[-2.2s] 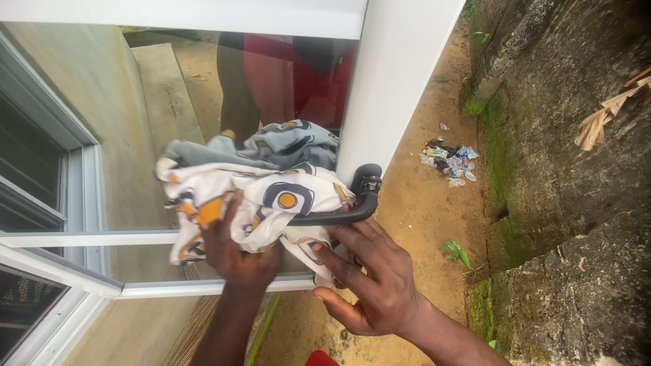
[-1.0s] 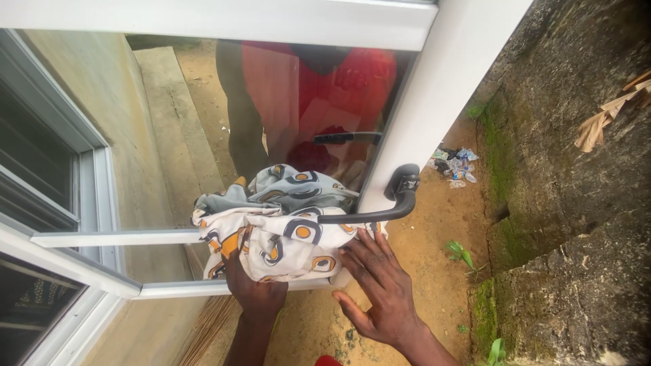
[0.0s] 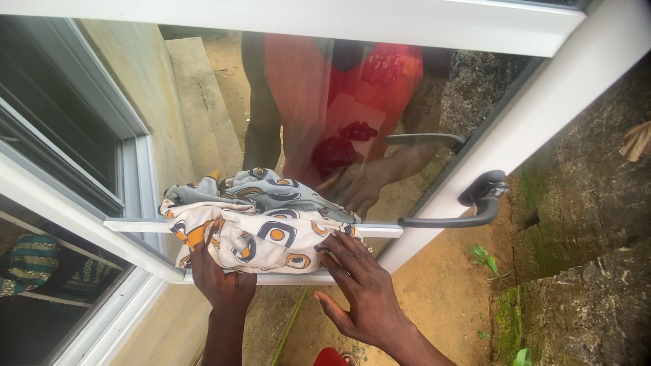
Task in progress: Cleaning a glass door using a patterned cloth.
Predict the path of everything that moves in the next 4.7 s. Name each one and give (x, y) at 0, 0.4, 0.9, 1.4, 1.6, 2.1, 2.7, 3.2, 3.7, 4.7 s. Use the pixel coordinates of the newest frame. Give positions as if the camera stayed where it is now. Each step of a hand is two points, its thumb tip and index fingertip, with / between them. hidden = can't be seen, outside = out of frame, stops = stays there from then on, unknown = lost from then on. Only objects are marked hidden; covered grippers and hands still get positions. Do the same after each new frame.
white cloth with orange and navy pattern: (254, 238) (219, 233) (162, 235) (118, 243) (89, 237) outside outside outside outside (215, 111)
left hand: (247, 245)/(227, 225) (221, 242)/(190, 222) (175, 246)/(135, 226) (160, 245)/(103, 228) (152, 254)/(101, 236) (77, 230)/(34, 204) outside (13, 151)/outside (74, 152)/outside (195, 164)/(156, 103)
right hand: (318, 296)/(324, 255) (283, 297)/(288, 255) (228, 303)/(233, 254) (168, 308)/(176, 259) (147, 306)/(153, 256) (50, 291)/(43, 228) outside outside (41, 180)/(71, 101) (273, 192)/(317, 106)

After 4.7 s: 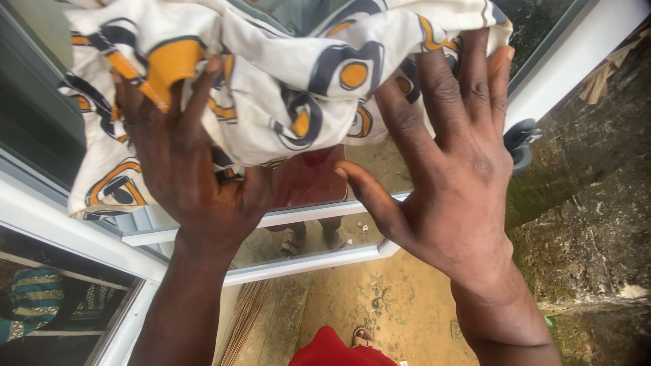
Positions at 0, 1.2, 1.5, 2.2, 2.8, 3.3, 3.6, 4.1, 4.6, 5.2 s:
white cloth with orange and navy pattern: (275, 91) (374, 83) (334, 89) (185, 117) (75, 136) (146, 190) (207, 194) (283, 183) (370, 169) (399, 191)
left hand: (258, 148)/(209, 93) (342, 134)/(344, 87) (315, 148)/(273, 100) (170, 178)/(88, 138) (42, 202)/outside (145, 223)/(67, 204) (215, 222)/(173, 199) (293, 212)/(235, 183) (359, 192)/(336, 160) (399, 210)/(386, 184)
right hand: (337, 164)/(376, 73) (428, 135)/(483, 74) (367, 159)/(435, 63) (226, 204)/(231, 117) (130, 227)/(112, 137) (197, 249)/(201, 193) (240, 239)/(244, 194) (324, 217)/(339, 189) (397, 208)/(415, 167) (425, 224)/(444, 188)

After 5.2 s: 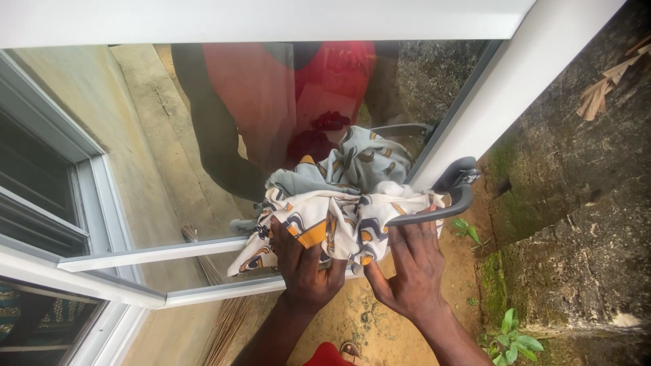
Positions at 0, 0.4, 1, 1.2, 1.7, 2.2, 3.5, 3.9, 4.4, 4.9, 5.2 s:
white cloth with orange and navy pattern: (341, 224) (340, 232) (332, 230) (322, 233) (274, 245) (205, 253) (29, 260) outside outside outside outside
left hand: (341, 244)/(322, 218) (348, 250)/(337, 227) (347, 246)/(320, 222) (344, 244)/(306, 226) (295, 250)/(254, 244) (231, 260)/(190, 254) (72, 274)/(32, 257) outside outside outside outside
right hand: (370, 259)/(389, 221) (367, 268)/(380, 230) (375, 267)/(381, 239) (359, 272)/(364, 235) (310, 293)/(308, 252) (237, 309)/(231, 264) (55, 349)/(63, 280) outside outside outside outside

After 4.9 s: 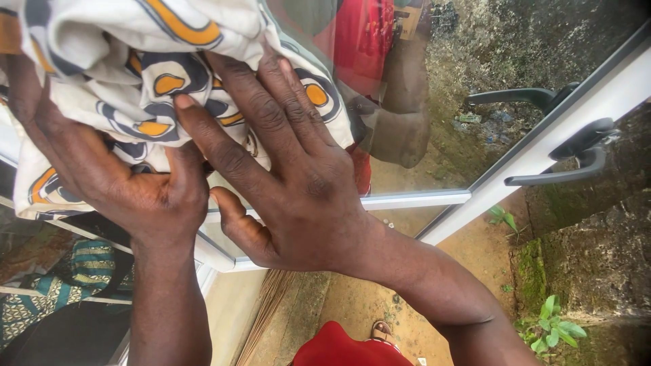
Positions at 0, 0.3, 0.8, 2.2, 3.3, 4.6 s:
white cloth with orange and navy pattern: (158, 81) (218, 75) (352, 64) (527, 69) (385, 188) (450, 204)
left hand: (180, 121)/(81, 72) (248, 126)/(153, 60) (365, 124)/(311, 62) (506, 122)/(516, 81) (388, 207)/(362, 193) (443, 225)/(447, 205)
right hand: (221, 186)/(187, 105) (269, 178)/(260, 96) (383, 172)/(414, 90) (528, 144)/(582, 87) (419, 252)/(424, 220) (462, 228)/(473, 220)

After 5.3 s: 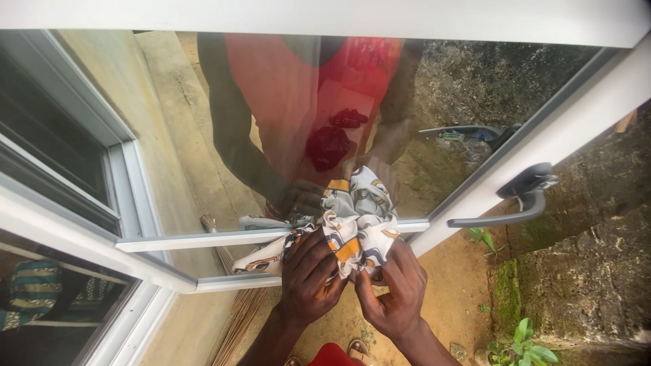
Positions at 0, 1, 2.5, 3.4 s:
white cloth with orange and navy pattern: (341, 242) (184, 254) outside (177, 215)
left hand: (342, 268)/(340, 250) (202, 272)/(180, 253) (32, 201)/outside (199, 251)/(165, 215)
right hand: (360, 269)/(367, 248) (190, 301)/(205, 260) outside (223, 262)/(183, 236)

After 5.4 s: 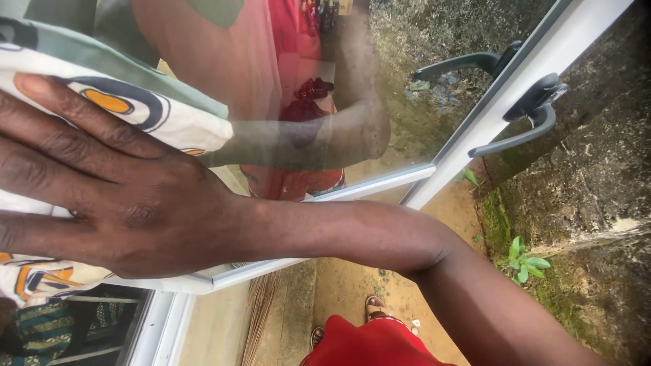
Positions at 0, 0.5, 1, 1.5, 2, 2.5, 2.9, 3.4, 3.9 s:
white cloth with orange and navy pattern: (92, 163) (116, 215) (169, 192) (275, 116) (326, 112) (338, 156) (336, 168) (336, 168) (306, 163)
right hand: (59, 224)/outside (135, 231)/(67, 242) (185, 229)/(147, 209) (271, 195)/(277, 116) (334, 164)/(349, 108) (355, 192)/(356, 154) (354, 203)/(353, 165) (359, 201)/(360, 165) (329, 206)/(323, 165)

